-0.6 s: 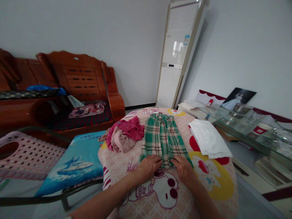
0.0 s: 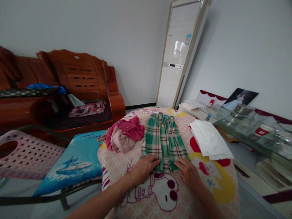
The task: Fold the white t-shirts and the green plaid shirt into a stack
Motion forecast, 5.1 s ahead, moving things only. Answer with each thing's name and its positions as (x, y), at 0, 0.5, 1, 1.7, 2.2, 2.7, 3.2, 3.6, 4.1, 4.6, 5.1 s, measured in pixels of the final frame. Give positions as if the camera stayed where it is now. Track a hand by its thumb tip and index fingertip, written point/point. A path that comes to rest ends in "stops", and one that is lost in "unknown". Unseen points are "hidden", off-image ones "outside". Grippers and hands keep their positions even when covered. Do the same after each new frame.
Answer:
green plaid shirt: (163, 141) (164, 138) (162, 130) (163, 131) (165, 150) (166, 157) (162, 155) stops
left hand: (151, 170)/(161, 163) (142, 152)/(152, 150) (149, 130)/(152, 125) (146, 143)/(155, 143) (148, 164)/(155, 171) (160, 128)/(161, 125) (158, 130)/(160, 124) (157, 127)/(160, 125) (156, 130)/(155, 134) (156, 133)/(159, 129) (151, 127)/(151, 129)
right hand: (184, 171)/(174, 165) (189, 155)/(182, 152) (179, 132)/(176, 129) (181, 145)/(178, 147) (188, 163)/(191, 165) (176, 132)/(173, 132) (170, 132)/(170, 127) (172, 131)/(171, 131) (175, 131)/(173, 130) (176, 134)/(173, 131) (171, 134)/(169, 133)

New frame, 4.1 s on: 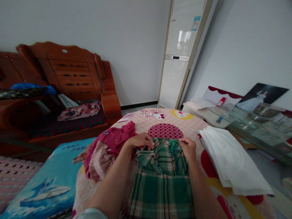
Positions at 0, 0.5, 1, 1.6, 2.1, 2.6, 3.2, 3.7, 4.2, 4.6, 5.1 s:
green plaid shirt: (163, 178) (164, 179) (163, 178) (168, 179) (165, 178) (165, 173) (166, 175) (169, 174) (170, 172) stops
left hand: (155, 144)/(154, 148) (156, 144)/(161, 138) (150, 137)/(149, 140) (148, 139)/(148, 137) (140, 140)/(143, 137) (147, 126)/(145, 128) (154, 133)/(155, 125) (167, 147)/(170, 141) (168, 149)/(171, 141) (169, 149)/(173, 140) (172, 154)/(175, 144)
right hand: (181, 142)/(178, 141) (183, 146)/(178, 142) (176, 147)/(173, 146) (203, 145)/(200, 146) (182, 142)/(181, 142) (188, 135)/(187, 133) (183, 141)/(182, 135) (192, 143)/(189, 140) (179, 134)/(180, 135) (181, 129)/(180, 130) (183, 126)/(183, 128)

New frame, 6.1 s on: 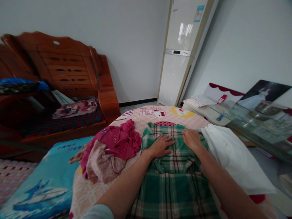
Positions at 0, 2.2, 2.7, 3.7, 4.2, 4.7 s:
green plaid shirt: (173, 170) (169, 168) (166, 171) stops
left hand: (173, 152)/(175, 142) (174, 128)/(179, 127) (163, 128)/(167, 126) (157, 130)/(159, 129) (159, 130)/(164, 126) (160, 137)/(167, 128)
right hand: (186, 135)/(185, 136) (184, 135)/(182, 131) (171, 137)/(168, 137) (168, 137)/(168, 134) (178, 133)/(178, 130) (176, 138)/(175, 132)

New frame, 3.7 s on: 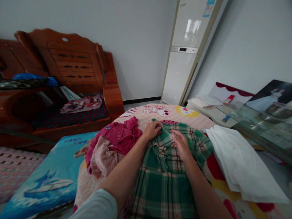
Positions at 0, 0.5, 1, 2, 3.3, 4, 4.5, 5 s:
left hand: (160, 128)/(162, 128) (162, 129)/(167, 125) (163, 135)/(171, 127) (149, 124)/(151, 120) (158, 129)/(160, 126) (163, 136)/(169, 136) (163, 138)/(169, 137) (166, 137)/(169, 138)
right hand: (172, 136)/(171, 133) (182, 132)/(182, 130) (179, 138)/(179, 132) (180, 138)/(177, 137) (180, 139)/(177, 133) (174, 145)/(175, 149) (175, 154)/(175, 154) (176, 143)/(173, 137)

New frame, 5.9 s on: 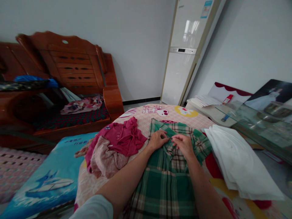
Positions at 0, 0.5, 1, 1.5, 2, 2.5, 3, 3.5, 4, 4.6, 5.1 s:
left hand: (168, 139)/(167, 140) (167, 135)/(167, 137) (165, 138)/(170, 138) (170, 145)/(173, 139) (171, 147)/(173, 139) (171, 147)/(172, 141) (171, 147)/(172, 141) (170, 143)/(172, 138) (170, 145)/(174, 140) (173, 146)/(175, 139) (173, 146)/(175, 138)
right hand: (173, 138)/(172, 139) (166, 144)/(168, 146) (168, 148)/(173, 151) (173, 149)/(175, 153) (178, 143)/(177, 142) (181, 137)/(179, 137) (179, 138)/(177, 136) (184, 136)/(182, 134) (179, 137)/(180, 137) (201, 137)/(200, 137) (208, 147)/(208, 145)

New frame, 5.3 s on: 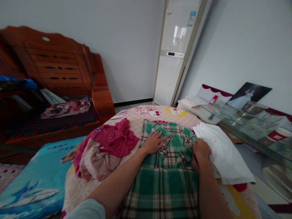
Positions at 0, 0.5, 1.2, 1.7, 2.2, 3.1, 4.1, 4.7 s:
left hand: (165, 145)/(167, 138) (172, 136)/(171, 131) (173, 140)/(175, 135) (171, 141)/(176, 134) (167, 133)/(170, 131) (162, 128)/(166, 125) (177, 128)/(181, 128) (177, 129)/(181, 127)
right hand: (196, 143)/(196, 143) (184, 136)/(181, 133) (181, 141)/(181, 136) (183, 137)/(181, 138) (178, 139)/(176, 139) (182, 138)/(180, 138) (180, 147)/(186, 152) (185, 147)/(186, 150)

